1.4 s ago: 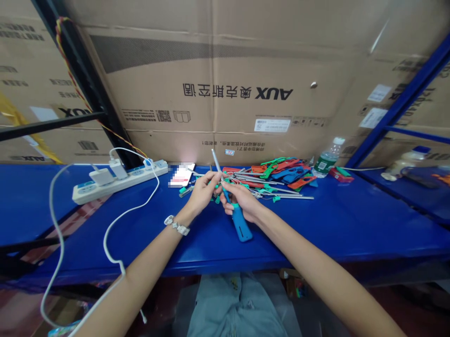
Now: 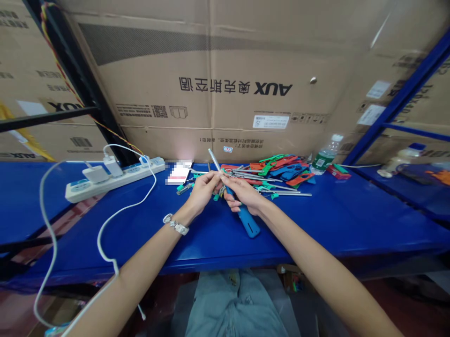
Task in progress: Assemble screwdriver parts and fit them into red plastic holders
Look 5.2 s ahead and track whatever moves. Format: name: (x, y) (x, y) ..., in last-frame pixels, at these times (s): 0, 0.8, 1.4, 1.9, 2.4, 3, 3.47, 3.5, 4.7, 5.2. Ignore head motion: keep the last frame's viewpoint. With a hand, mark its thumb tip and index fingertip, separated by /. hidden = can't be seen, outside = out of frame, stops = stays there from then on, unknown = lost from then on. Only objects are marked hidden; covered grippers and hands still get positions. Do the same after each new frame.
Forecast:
blue plastic lighter body: (245, 216) (244, 220) (240, 220) (239, 220) (245, 205) (248, 204) (250, 201) (250, 201) (227, 178) (230, 179)
silver metal lighter tube: (215, 162) (212, 174) (218, 166) (216, 164) (244, 153) (248, 158) (253, 155) (253, 155) (260, 157) (261, 160)
left hand: (226, 171)/(225, 181) (215, 158)/(216, 168) (215, 147)/(219, 153) (209, 136)/(214, 147) (220, 168)/(224, 166) (227, 175)/(228, 173) (233, 175)/(234, 173) (233, 174)/(234, 172) (230, 182)/(235, 174) (231, 182)/(231, 184)
right hand: (218, 176)/(222, 189) (215, 184)/(217, 194) (217, 176)/(220, 188) (215, 180)/(219, 191) (237, 163)/(236, 173) (241, 168)/(241, 172) (246, 166)/(246, 169) (246, 167)/(246, 169) (236, 174)/(234, 167) (234, 178)/(239, 172)

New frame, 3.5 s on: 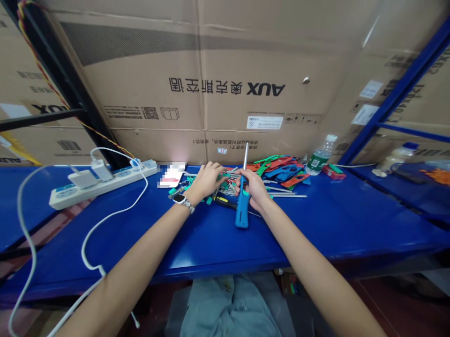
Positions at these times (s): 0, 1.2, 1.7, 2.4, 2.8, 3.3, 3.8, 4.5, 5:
blue plastic lighter body: (243, 205) (219, 181) (223, 182) (217, 181) (213, 177) (208, 180) (205, 171) (213, 174) (224, 175)
blue plastic casing half: hidden hidden hidden (222, 192) (222, 194) (222, 195) (222, 195) (240, 189) (232, 182)
silver metal lighter tube: (246, 157) (252, 159) (254, 162) (250, 164) (243, 154) (243, 163) (244, 170) (252, 179) hidden
left hand: (227, 176)/(228, 175) (222, 185)/(228, 177) (223, 186)/(224, 187) (219, 180)/(215, 189) (214, 174)/(210, 186) (214, 177)/(209, 187) (206, 170)/(203, 181) (213, 174)/(208, 183) (227, 184)/(218, 183)
right hand: (239, 170)/(239, 172) (228, 178)/(226, 170) (226, 182)/(231, 175) (228, 185)/(232, 177) (233, 181)/(236, 175) (228, 160)/(231, 169) (232, 168)/(236, 177) (257, 177)/(264, 165) (235, 168)/(236, 161)

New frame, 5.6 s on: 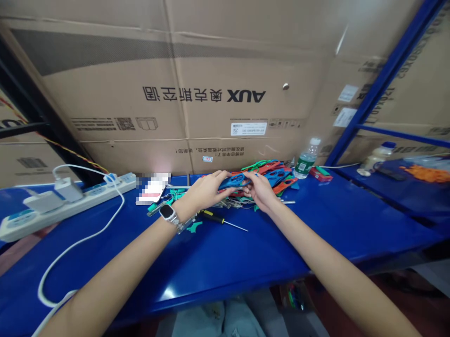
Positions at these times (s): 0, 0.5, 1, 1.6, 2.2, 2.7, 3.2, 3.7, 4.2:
blue plastic lighter body: (231, 180) (255, 161) (252, 165) stops
blue plastic casing half: (233, 184) (261, 161) (261, 162) hidden hidden hidden hidden hidden hidden
red long-neck lighter: hidden hidden hidden (211, 179) (211, 179) (211, 179) (212, 177) (192, 142) (210, 192)
left hand: (232, 189)/(230, 179) (253, 164)/(250, 161) (249, 166)/(247, 161) (194, 192)/(192, 196) (199, 201)/(194, 203) (196, 198)/(194, 194) (206, 204)/(205, 200) (207, 202)/(204, 197) (213, 190)/(212, 184)
right hand: (240, 172)/(247, 178) (267, 167)/(266, 169) (261, 169)/(260, 175) (220, 199)/(215, 196) (211, 193)/(214, 194) (221, 186)/(218, 186) (212, 183)/(213, 177) (186, 148)/(179, 137) (208, 198)/(201, 187)

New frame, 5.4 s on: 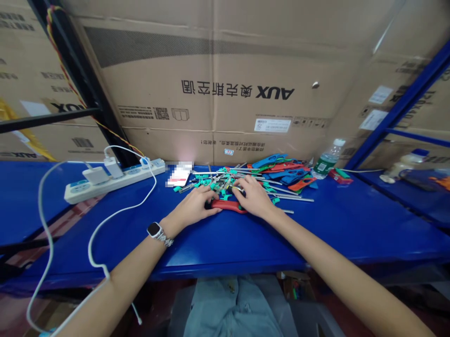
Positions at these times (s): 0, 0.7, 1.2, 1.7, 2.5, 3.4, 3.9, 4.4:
black and yellow screwdriver: (238, 188) (224, 163) (229, 173) (229, 180) (228, 175) stops
left hand: (220, 208)/(218, 202) (228, 209)/(218, 206) (230, 209)/(220, 208) (231, 207)/(221, 207) (225, 197)/(222, 195) (228, 164)/(237, 163) (234, 168)/(230, 169) (235, 167)/(229, 165)
right hand: (232, 192)/(233, 189) (220, 169)/(225, 167) (222, 180)/(227, 173) (222, 186)/(225, 183) (222, 187)/(220, 184) (217, 187)/(224, 186) (215, 184)/(228, 182) (217, 185)/(231, 185)

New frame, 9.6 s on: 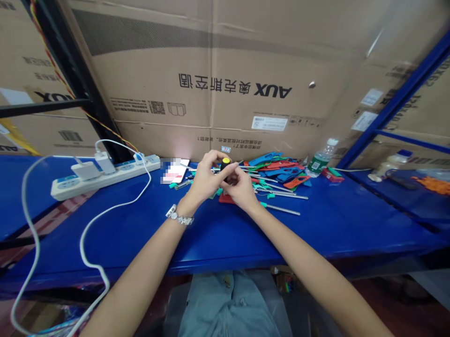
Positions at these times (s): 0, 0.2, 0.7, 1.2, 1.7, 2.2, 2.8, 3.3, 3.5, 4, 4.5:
black and yellow screwdriver: (226, 170) (227, 169) (226, 169) (234, 162) (238, 169) stops
left hand: (233, 163)/(231, 161) (229, 160)/(234, 158) (228, 160)/(231, 156) (222, 161)/(221, 160) (221, 194)/(221, 195) (218, 193)/(221, 197) (219, 192)/(220, 196) (224, 193)/(221, 193) (222, 193)/(222, 196) (219, 178)/(215, 183) (223, 179)/(219, 186)
right hand: (214, 180)/(225, 178) (216, 178)/(225, 181) (216, 179)/(225, 184) (225, 170)/(227, 175) (229, 169)/(233, 175) (228, 173)/(232, 177) stops

